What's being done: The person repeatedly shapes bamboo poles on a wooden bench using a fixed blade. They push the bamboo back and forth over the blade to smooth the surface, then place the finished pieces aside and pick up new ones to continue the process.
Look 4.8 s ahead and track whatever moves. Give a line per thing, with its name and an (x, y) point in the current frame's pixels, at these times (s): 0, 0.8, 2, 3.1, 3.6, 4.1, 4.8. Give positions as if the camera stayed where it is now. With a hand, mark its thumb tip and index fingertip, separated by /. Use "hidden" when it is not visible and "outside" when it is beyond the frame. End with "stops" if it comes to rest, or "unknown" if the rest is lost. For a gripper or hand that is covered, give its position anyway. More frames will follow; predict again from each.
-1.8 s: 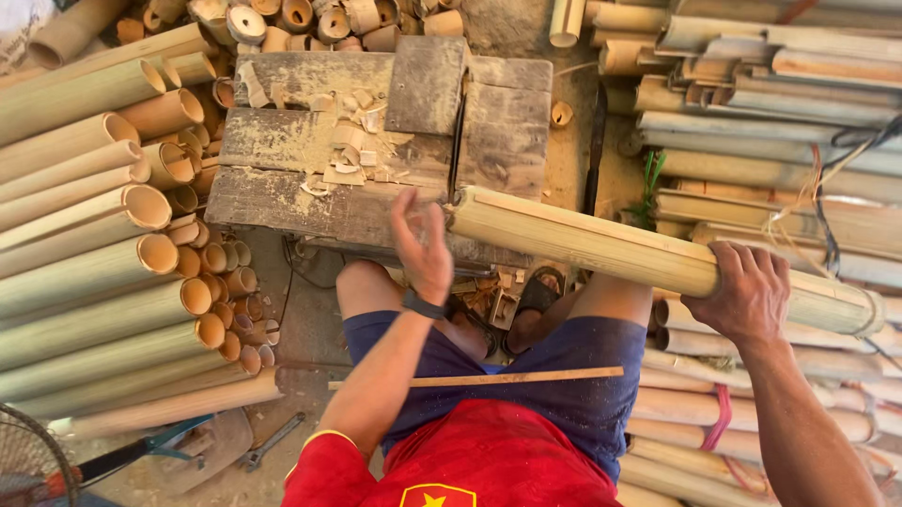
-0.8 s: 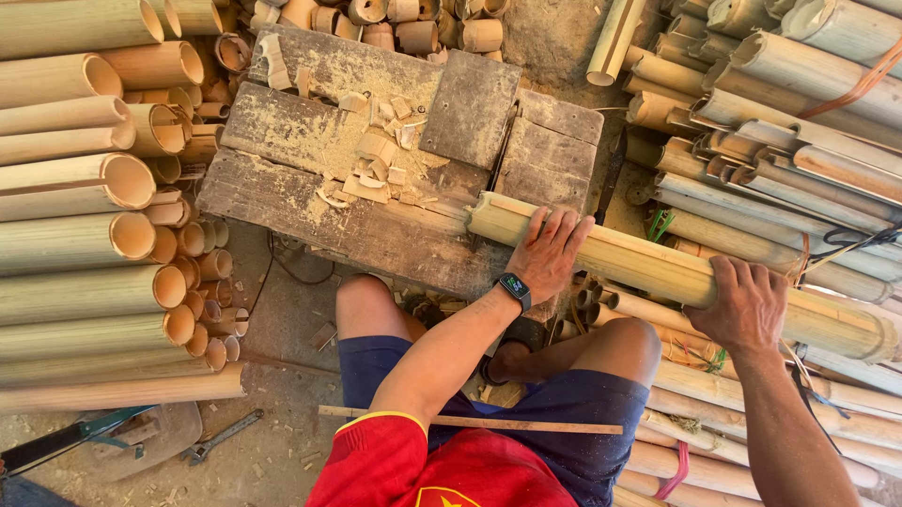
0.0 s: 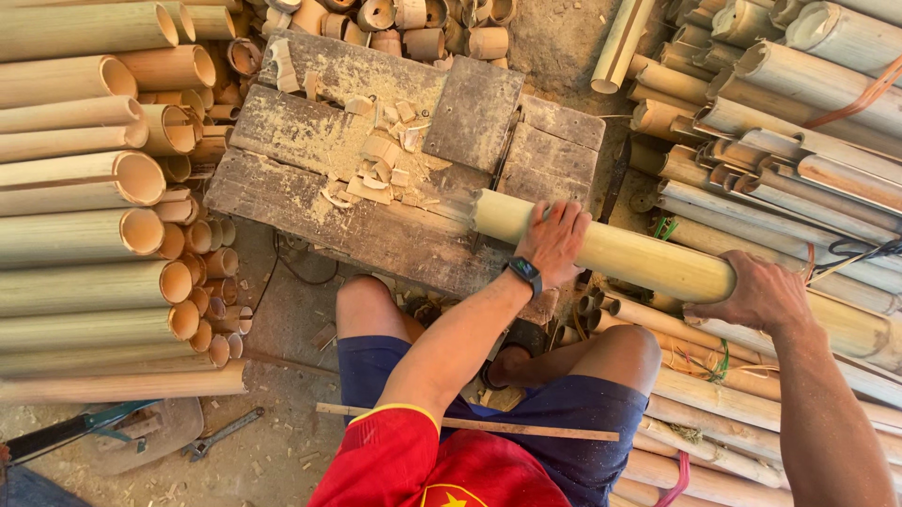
yellow-green bamboo pole: (684, 272) (684, 272) (607, 336) (687, 365) (855, 372) (617, 347) (659, 303)
thin bamboo measuring stick: hidden hidden (606, 295) hidden hidden (618, 337) (660, 281)
short bamboo end offcut: hidden hidden (436, 262) (421, 273) (391, 45) hidden hidden
left hand: (581, 265)/(583, 218) (593, 275)/(590, 220) (489, 286)/(452, 240) (451, 278)/(446, 262) (460, 156)/(404, 98) (581, 283)/(575, 256) (578, 301)/(582, 261)
right hand: (688, 316)/(722, 265) (682, 311)/(719, 267) (661, 361)/(686, 330) (735, 389)/(718, 361) (772, 417)/(827, 402) (642, 395)/(645, 334) (672, 342)/(700, 293)

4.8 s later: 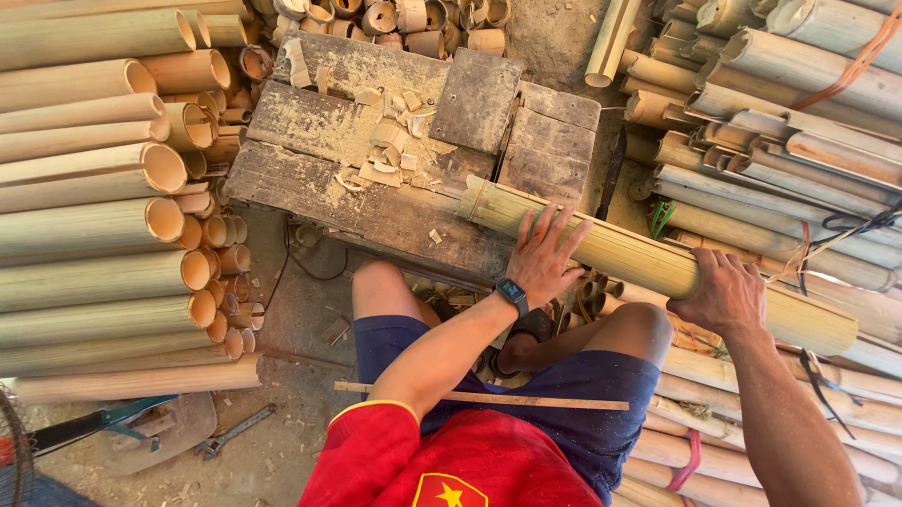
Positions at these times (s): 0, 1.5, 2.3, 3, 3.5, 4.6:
yellow-green bamboo pole: (655, 265) (670, 223) (662, 217) (660, 268) (635, 337) (623, 329)
thin bamboo measuring stick: (655, 244) hidden hidden hidden hidden (616, 295)
short bamboo end offcut: hidden hidden hidden (449, 193) (460, 167) hidden
left hand: (577, 268)/(579, 226) (576, 233)/(583, 182) (581, 236)/(580, 183) (554, 265)/(559, 209) (434, 163)/(422, 160) (448, 283)/(479, 238)
right hand: (670, 303)/(695, 254) (695, 276)/(727, 226) (691, 276)/(723, 226) (689, 311)/(716, 265) (656, 370)/(689, 318) (642, 355)/(683, 306)

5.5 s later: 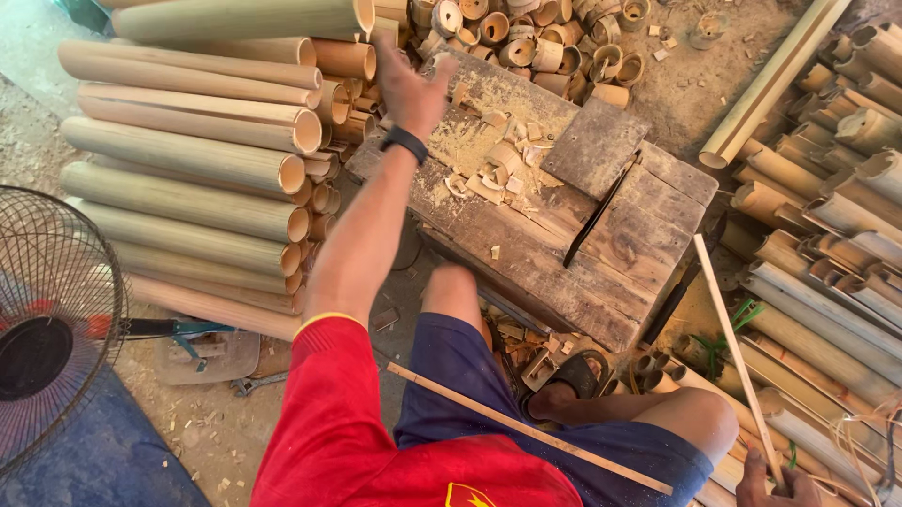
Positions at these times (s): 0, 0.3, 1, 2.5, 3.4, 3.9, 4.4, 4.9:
yellow-green bamboo pole: hidden hidden outside outside (759, 422) (669, 370) (656, 373) (679, 383)
thin bamboo measuring stick: (740, 366) (746, 388) (867, 404) (885, 435) outside (708, 392) (686, 393) (690, 384)
flat narrow bamboo strip: (528, 430) (528, 430) (519, 428) hidden (509, 435) stops
left hand: (452, 58)/(378, 31) (558, 177)/(555, 151) (535, 440)/(533, 434) (570, 376)/(565, 373) (731, 244)/(742, 253) (567, 266)/(570, 246) (545, 267)/(548, 257) (555, 272)/(553, 259)
right hand: (754, 445)/(773, 467) (755, 477)/(758, 494) (777, 437)/(760, 440) (868, 409)/(827, 402) outside (734, 434)/(736, 424) (697, 398)/(711, 388) (680, 411)/(730, 383)

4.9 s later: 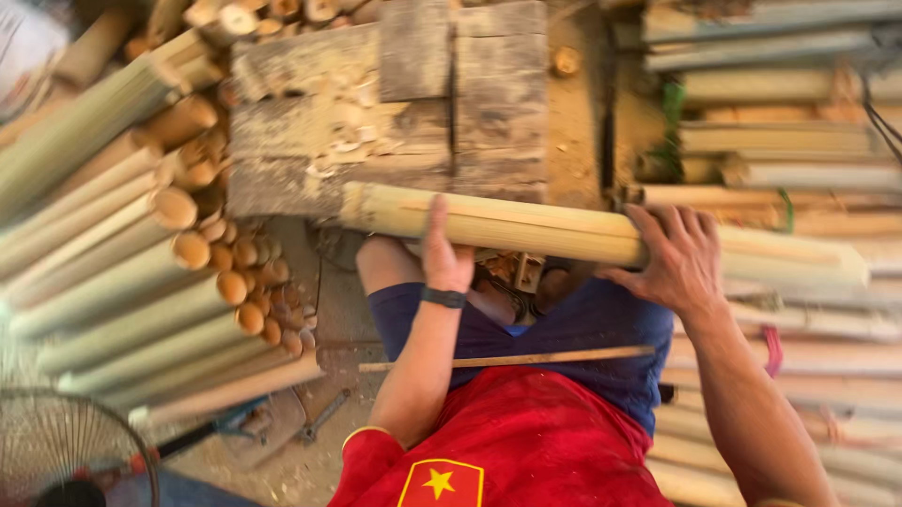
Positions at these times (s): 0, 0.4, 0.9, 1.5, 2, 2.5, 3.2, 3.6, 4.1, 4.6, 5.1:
yellow-green bamboo pole: (599, 237) (651, 201) (663, 159) (648, 140) (651, 136) (655, 146) (652, 231) (635, 253) (570, 255) (559, 259) (623, 213)
thin bamboo measuring stick: (606, 232) (644, 179) (644, 134) hidden hidden hidden hidden hidden (539, 236) (555, 253) hidden
short bamboo end offcut: hidden hidden hidden hidden hidden hidden (410, 219) (254, 33) hidden hidden hidden
left hand: (439, 205)/(442, 194) (542, 235)/(527, 215) (556, 190)/(542, 135) (567, 172)/(550, 122) (564, 174)/(550, 126) (559, 178)/(547, 123) (422, 199)/(418, 192) (335, 141)/(294, 119) (418, 228)/(395, 218) (413, 229)/(404, 231) (454, 224)/(436, 218)
right hand: (610, 261)/(632, 210) (672, 238)/(689, 178) (676, 196)/(683, 131) (668, 175)/(691, 122) (673, 175)/(693, 119) (673, 185)/(692, 128) (668, 260)/(671, 205) (649, 286)/(657, 227) (634, 254)/(638, 232) (598, 283)/(609, 280) (624, 249)/(638, 227)

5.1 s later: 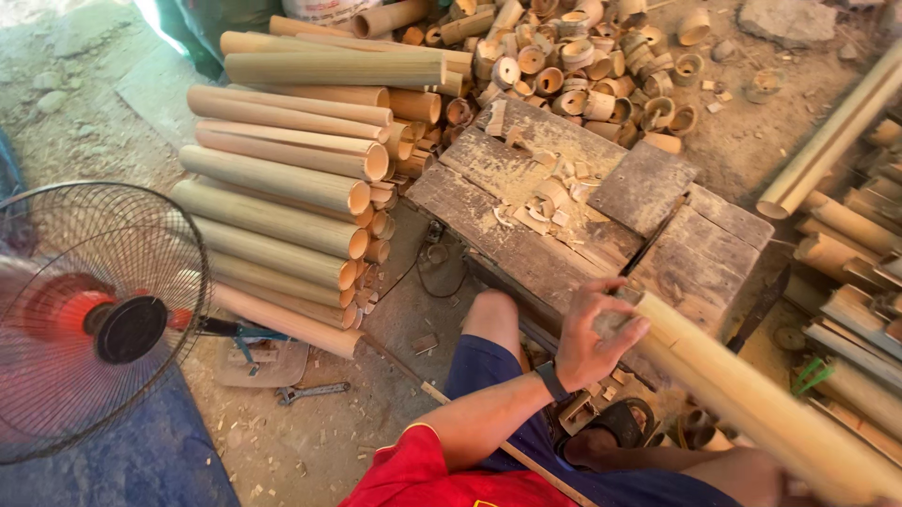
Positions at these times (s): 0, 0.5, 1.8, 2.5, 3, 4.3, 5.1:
yellow-green bamboo pole: (768, 415) (755, 390) (794, 377) (796, 375) (801, 375) (480, 163) (366, 81)
thin bamboo measuring stick: hidden hidden (792, 340) hidden hidden (789, 400) outside
short bamboo end offcut: hidden hidden hidden hidden hidden (593, 243) (582, 221)
left hand: (639, 323)/(625, 308) (757, 369)/(743, 321) (697, 338)/(725, 295) (713, 354)/(725, 296) (707, 346)/(729, 297) (512, 252)/(495, 242) (583, 203)/(576, 209)
right hand: (726, 444)/(750, 434) (797, 483)/(799, 428) (799, 419)/(843, 374) (819, 424)/(869, 388) (819, 425)/(865, 395) (837, 488)/(862, 506) outside

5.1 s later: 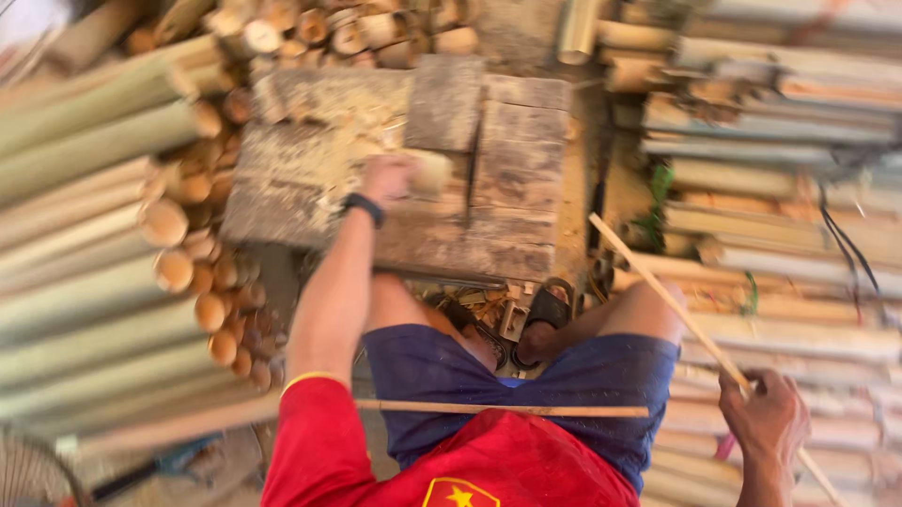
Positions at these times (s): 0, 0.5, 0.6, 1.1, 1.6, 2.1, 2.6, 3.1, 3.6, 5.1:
yellow-green bamboo pole: (775, 183) (775, 183) (775, 183) (775, 183) (782, 182) (870, 222) (710, 322) (591, 257) (596, 291) (676, 217)
thin bamboo measuring stick: (719, 359) (794, 301) (878, 237) (653, 186) (700, 192) (782, 316) (799, 448) (791, 360) (623, 288) (669, 188)
left hand: (416, 156)/(414, 165) (570, 252)/(573, 246) (572, 244)/(576, 238) (574, 241)/(583, 227) (568, 245)/(577, 231) (555, 247)/(558, 239) (665, 265)/(645, 232) (469, 196)/(471, 178) (439, 239)/(446, 224) (572, 230)/(580, 182)
right hand: (722, 373)/(739, 380) (770, 294)/(731, 316) (794, 257)/(745, 270) (689, 169)/(673, 163) (696, 171)/(685, 174) (845, 270)/(794, 283) outside/(726, 492) (766, 353)/(772, 328) (614, 296)/(610, 272) (684, 249)/(693, 191)

